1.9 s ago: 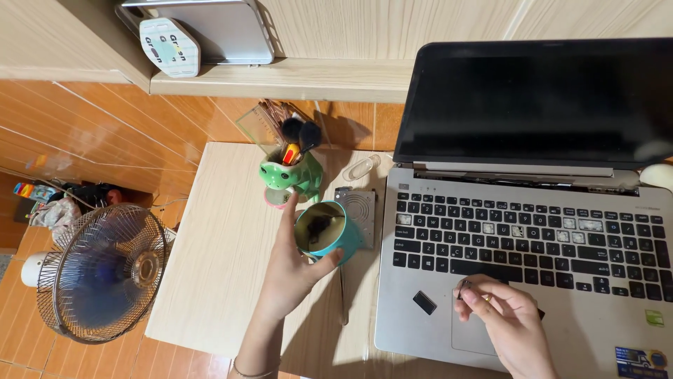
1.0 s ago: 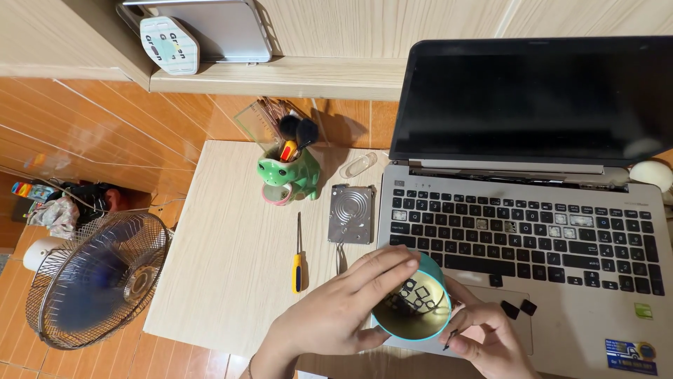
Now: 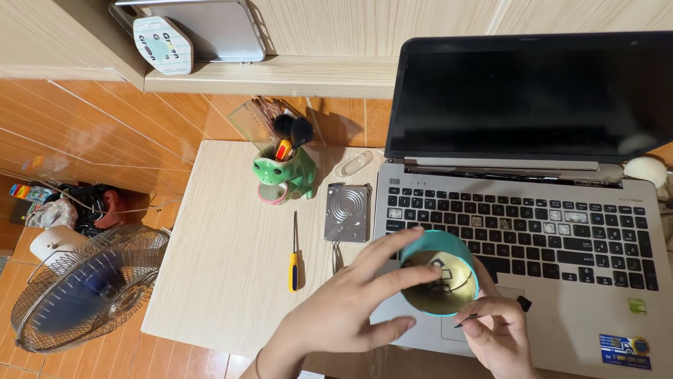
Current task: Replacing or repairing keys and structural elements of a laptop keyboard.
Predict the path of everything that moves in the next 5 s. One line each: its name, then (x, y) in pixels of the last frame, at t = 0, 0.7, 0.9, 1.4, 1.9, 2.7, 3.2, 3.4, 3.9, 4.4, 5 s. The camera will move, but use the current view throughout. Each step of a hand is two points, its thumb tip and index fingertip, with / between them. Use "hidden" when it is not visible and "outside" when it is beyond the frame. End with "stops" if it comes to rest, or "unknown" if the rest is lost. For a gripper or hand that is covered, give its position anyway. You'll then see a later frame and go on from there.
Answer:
teal metal cup: (439, 276) (457, 273) (460, 271) (458, 272) (442, 279) (382, 308) (379, 311) (382, 309) (341, 203) (348, 211) (348, 211)
wide black keycap: (417, 301) (417, 301) (417, 301) (417, 301) (417, 301) (417, 301) (417, 301) (417, 301) (417, 301) (418, 309) (422, 315)
small black key hinge clip: (467, 320) (459, 334) (477, 328) (479, 326) (470, 327) (432, 357) (425, 356) (431, 349) (488, 297) (503, 319) (502, 333)
left hand: (407, 331)/(438, 266) (435, 290)/(438, 274) (422, 293)/(459, 264) (429, 290)/(449, 278) (434, 331)/(449, 247) (344, 339)/(408, 277) (344, 342)/(401, 279) (347, 340)/(402, 278) (345, 236)/(324, 179) (408, 306)/(414, 291) (412, 302)/(410, 295)
right hand: (470, 328)/(466, 316) (462, 342)/(456, 329) (480, 332)/(468, 324) (485, 333)/(473, 326) (484, 332)/(470, 323) (434, 359)/(427, 361) (426, 359)/(421, 359) (432, 349)/(425, 349) (499, 307)/(489, 302) (512, 329)/(504, 322) (512, 339)/(502, 329)

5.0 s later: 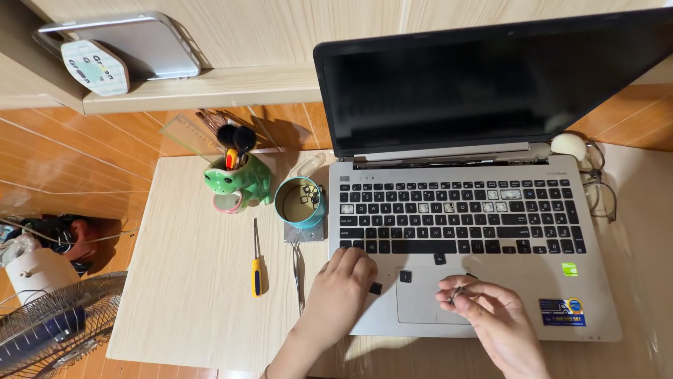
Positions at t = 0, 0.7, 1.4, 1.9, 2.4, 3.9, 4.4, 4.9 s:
wide black keycap: (375, 288) (420, 293) (451, 339) (469, 293) (473, 297) (473, 306) (470, 303) (466, 296)
small black key hinge clip: (455, 295) (458, 315) (455, 302) (452, 290) (481, 294) (486, 306) (482, 303) (479, 298)
left hand: (369, 279)/(367, 273) (421, 304)/(408, 298) (462, 337)/(480, 315) (446, 300)/(440, 281) (470, 304)/(469, 295) (469, 318)/(471, 307) (467, 312)/(468, 301) (468, 307)/(457, 294)
right hand: (463, 299)/(455, 291) (464, 319)/(461, 314) (460, 325)/(455, 319) (484, 302)/(487, 284) (479, 309)/(491, 275) (478, 320)/(477, 289) (473, 321)/(475, 292) (480, 306)/(482, 288)

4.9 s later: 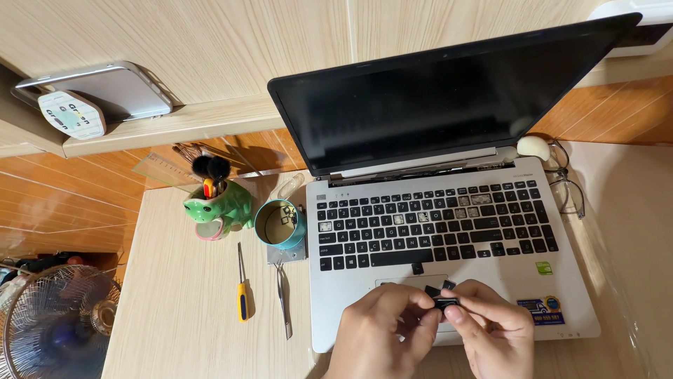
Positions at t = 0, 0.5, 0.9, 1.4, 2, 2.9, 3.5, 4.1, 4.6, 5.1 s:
wide black keycap: (446, 303) (453, 299) (452, 300) (460, 318) (460, 320) (458, 306) (452, 308) (439, 309) (448, 294) (446, 305)
left hand: (433, 316)/(423, 304) (430, 316)/(421, 304) (441, 314)/(433, 303) (440, 326)/(430, 319) (433, 344)/(444, 333) (443, 318)/(442, 299) (438, 312)/(440, 305) (431, 298)/(440, 295) (437, 306)/(439, 294) (434, 309)/(438, 302)
right hand: (454, 313)/(455, 295) (467, 304)/(468, 290) (466, 309)/(470, 295) (465, 334)/(467, 300) (459, 334)/(467, 299) (466, 313)/(464, 289) (461, 312)/(460, 291) (446, 323)/(445, 328) (452, 306)/(449, 305) (457, 308)/(461, 312)

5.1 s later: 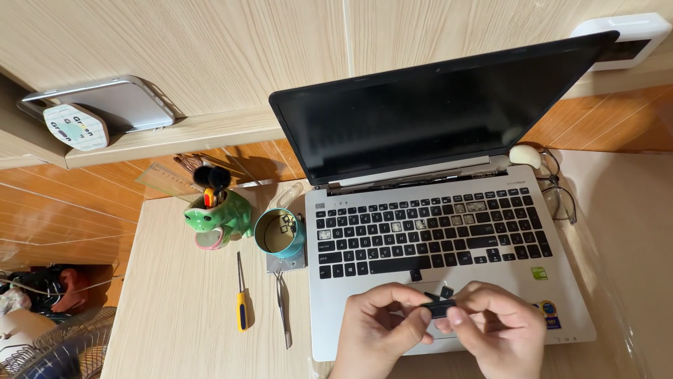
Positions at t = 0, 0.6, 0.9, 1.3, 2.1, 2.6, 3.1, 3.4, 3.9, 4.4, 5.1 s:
wide black keycap: (439, 308) (447, 310) (445, 312) (440, 306) (434, 318) (430, 310) (429, 315) (423, 318) (419, 312) (415, 306) (436, 325)
left hand: (426, 313)/(430, 305) (432, 323)/(424, 301) (431, 323)/(424, 302) (428, 311)/(421, 308) (426, 330)/(424, 300) (418, 309)/(426, 304) (420, 329)/(421, 298) (424, 339)/(423, 304) (422, 333)/(439, 307) (407, 324)/(403, 297) (427, 341)/(430, 305)
right hand: (449, 312)/(453, 315) (464, 317)/(461, 318) (462, 321)/(458, 325) (452, 313)/(452, 315) (447, 343)/(450, 319) (444, 323)/(447, 312) (447, 323)/(455, 307) (438, 327)/(441, 306) (451, 274)/(409, 280) (452, 303)/(428, 300) (456, 322)/(454, 309)

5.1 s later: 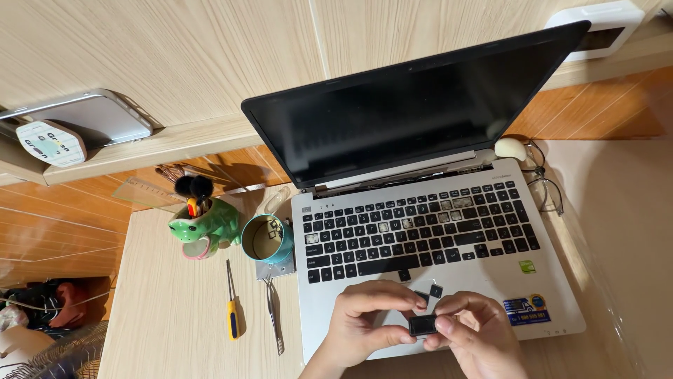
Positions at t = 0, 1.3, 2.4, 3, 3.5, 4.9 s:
wide black keycap: (423, 325) (457, 187) (457, 192) (460, 193) (457, 194) (453, 199)
left hand: (411, 342)/(412, 306) (455, 186)/(456, 182) (455, 189)/(455, 189) (446, 198)/(451, 191) (438, 212)/(447, 194) (359, 244)/(383, 221)
right hand: (445, 320)/(443, 307) (527, 213)/(519, 205) (479, 217)/(472, 201) (478, 223)/(468, 201) (480, 218)/(464, 195) (478, 211)/(455, 198)

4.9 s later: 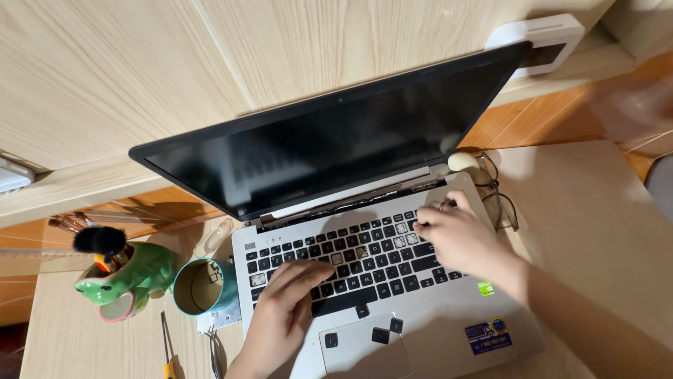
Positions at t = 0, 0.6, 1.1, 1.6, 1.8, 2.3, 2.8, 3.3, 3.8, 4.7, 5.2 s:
left hand: (304, 301)/(330, 271) (288, 309)/(308, 284) (288, 300)/(303, 286) (287, 302)/(301, 291) (287, 300)/(300, 290) (284, 298)/(298, 288) (286, 300)/(299, 288) stops
right hand: (442, 236)/(417, 221) (428, 248)/(429, 251) (420, 220)/(415, 211) (421, 228)/(418, 219) (421, 228)/(417, 219) (436, 228)/(420, 217) (431, 252)/(417, 216) (417, 255)/(414, 220) (407, 263)/(415, 225) (431, 236)/(421, 222) (427, 243)/(417, 227)

